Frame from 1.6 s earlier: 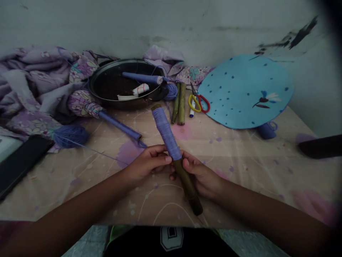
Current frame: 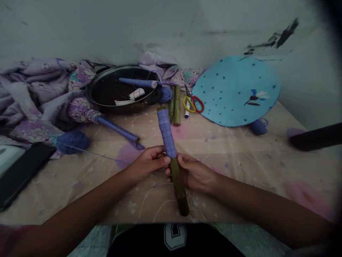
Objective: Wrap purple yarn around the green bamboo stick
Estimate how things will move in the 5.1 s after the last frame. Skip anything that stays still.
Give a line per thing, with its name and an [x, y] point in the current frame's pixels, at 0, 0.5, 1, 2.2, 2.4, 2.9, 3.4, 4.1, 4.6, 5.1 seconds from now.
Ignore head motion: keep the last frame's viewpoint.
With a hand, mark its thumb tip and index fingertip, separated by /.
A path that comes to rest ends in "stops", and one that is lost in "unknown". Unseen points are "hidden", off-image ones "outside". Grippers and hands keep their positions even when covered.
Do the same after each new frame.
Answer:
green bamboo stick half wrapped in purple yarn: [173, 159] [173, 156] [173, 160] [173, 159] [171, 158] [168, 157] [168, 165] [171, 166] [169, 162] [165, 151]
ball of purple yarn: [73, 142] [73, 142] [73, 142] [73, 142] [73, 142] [73, 142] [73, 142] [73, 142] [73, 142] [84, 145]
left hand: [173, 161]/[176, 158] [172, 160]/[175, 159] [170, 155]/[171, 159] [171, 160]/[173, 159] [171, 160]/[171, 159] [170, 156]/[170, 158] [172, 162]/[171, 162] [174, 164]/[172, 163] [170, 156]/[169, 157] [167, 153]/[165, 151]
right hand: [177, 157]/[169, 160] [177, 157]/[169, 160] [175, 156]/[170, 160] [177, 155]/[169, 161] [179, 155]/[169, 161] [174, 158]/[166, 162] [174, 170]/[164, 167] [170, 182]/[163, 163] [172, 167]/[167, 162] [170, 171]/[164, 162]

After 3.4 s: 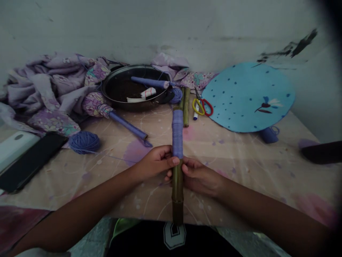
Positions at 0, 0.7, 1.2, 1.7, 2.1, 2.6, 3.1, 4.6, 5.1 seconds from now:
green bamboo stick half wrapped in purple yarn: [177, 163] [180, 165] [178, 160] [174, 149] [180, 152] [185, 161] [181, 154] stops
ball of purple yarn: [84, 142] [84, 142] [84, 142] [102, 136] [106, 130] stops
left hand: [183, 160]/[180, 161] [184, 163]/[180, 162] [181, 154]/[178, 156] [177, 151]/[174, 150] [180, 154]/[179, 153] [184, 165]/[185, 161] [180, 156]/[180, 152] stops
right hand: [185, 168]/[173, 165] [180, 180]/[171, 161] [182, 166]/[176, 160] [180, 169]/[172, 160] [185, 160]/[177, 165] [187, 156]/[184, 177] [187, 157]/[178, 165] [185, 158]/[176, 162] [184, 159]/[176, 162]

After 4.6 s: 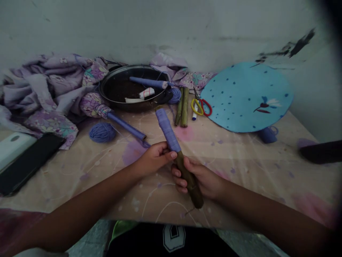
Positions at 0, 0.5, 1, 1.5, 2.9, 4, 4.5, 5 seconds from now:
green bamboo stick half wrapped in purple yarn: [178, 156] [177, 155] [177, 151] [173, 151] [171, 150] [173, 153] [176, 154] [178, 155]
ball of purple yarn: [103, 133] [103, 133] [103, 133] [103, 133] [103, 133] [103, 133] [111, 136] [112, 136]
left hand: [180, 155]/[177, 153] [179, 155]/[176, 153] [176, 151]/[176, 148] [174, 148]/[173, 149] [172, 150]/[171, 148] [174, 152]/[172, 152] stops

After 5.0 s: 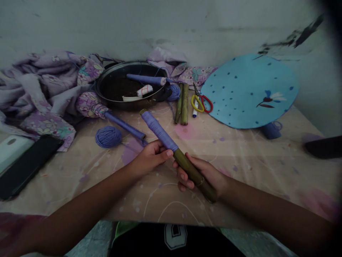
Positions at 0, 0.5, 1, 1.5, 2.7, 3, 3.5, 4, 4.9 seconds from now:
green bamboo stick half wrapped in purple yarn: [178, 155] [181, 150] [182, 149] [178, 150] [184, 163] [181, 160] [181, 158] [184, 160] [180, 158]
left hand: [175, 152]/[173, 154] [175, 149]/[173, 151] [177, 158]/[172, 161] [177, 152]/[175, 152] [187, 163]/[184, 161] [184, 160]/[180, 160] [179, 153]/[177, 157] [184, 161]/[181, 160] [182, 158]/[180, 158]
right hand: [184, 153]/[174, 167] [186, 163]/[184, 154] [183, 164]/[185, 154] [188, 161]/[179, 156] [182, 158]/[181, 169] [183, 161]/[178, 165] [185, 154]/[173, 165] [188, 159]/[183, 172] [182, 156]/[176, 164]

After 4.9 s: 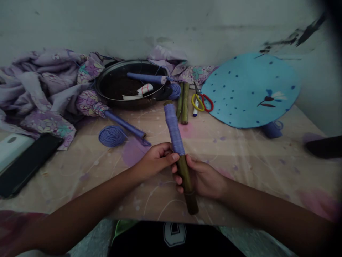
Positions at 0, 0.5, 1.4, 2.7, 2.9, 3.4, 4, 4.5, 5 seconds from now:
left hand: [183, 156]/[180, 157] [182, 157]/[179, 158] [181, 158]/[180, 159] [180, 160]/[178, 160] [179, 159]/[178, 159] [179, 160]/[179, 161] [185, 164]/[183, 164] [186, 160]/[184, 163] [186, 159]/[184, 163]
right hand: [183, 155]/[176, 163] [185, 159]/[178, 161] [185, 157]/[176, 164] [185, 158]/[175, 165] [184, 157]/[175, 165] [186, 160]/[175, 166] [186, 159]/[179, 168] [185, 155]/[180, 169] [184, 156]/[181, 171]

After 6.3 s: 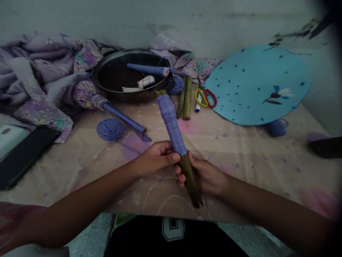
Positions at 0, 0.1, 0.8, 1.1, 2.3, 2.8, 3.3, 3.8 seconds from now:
left hand: [183, 158]/[183, 158] [183, 158]/[183, 159] [186, 154]/[181, 155] [185, 154]/[181, 154] [187, 162]/[185, 162] [183, 151]/[179, 151] [180, 151]/[177, 150] [179, 156]/[182, 152]
right hand: [183, 152]/[177, 161] [182, 152]/[176, 161] [186, 147]/[179, 167] [190, 150]/[180, 159] [187, 155]/[181, 168] [189, 152]/[178, 162] [189, 154]/[176, 163] [186, 157]/[173, 172]

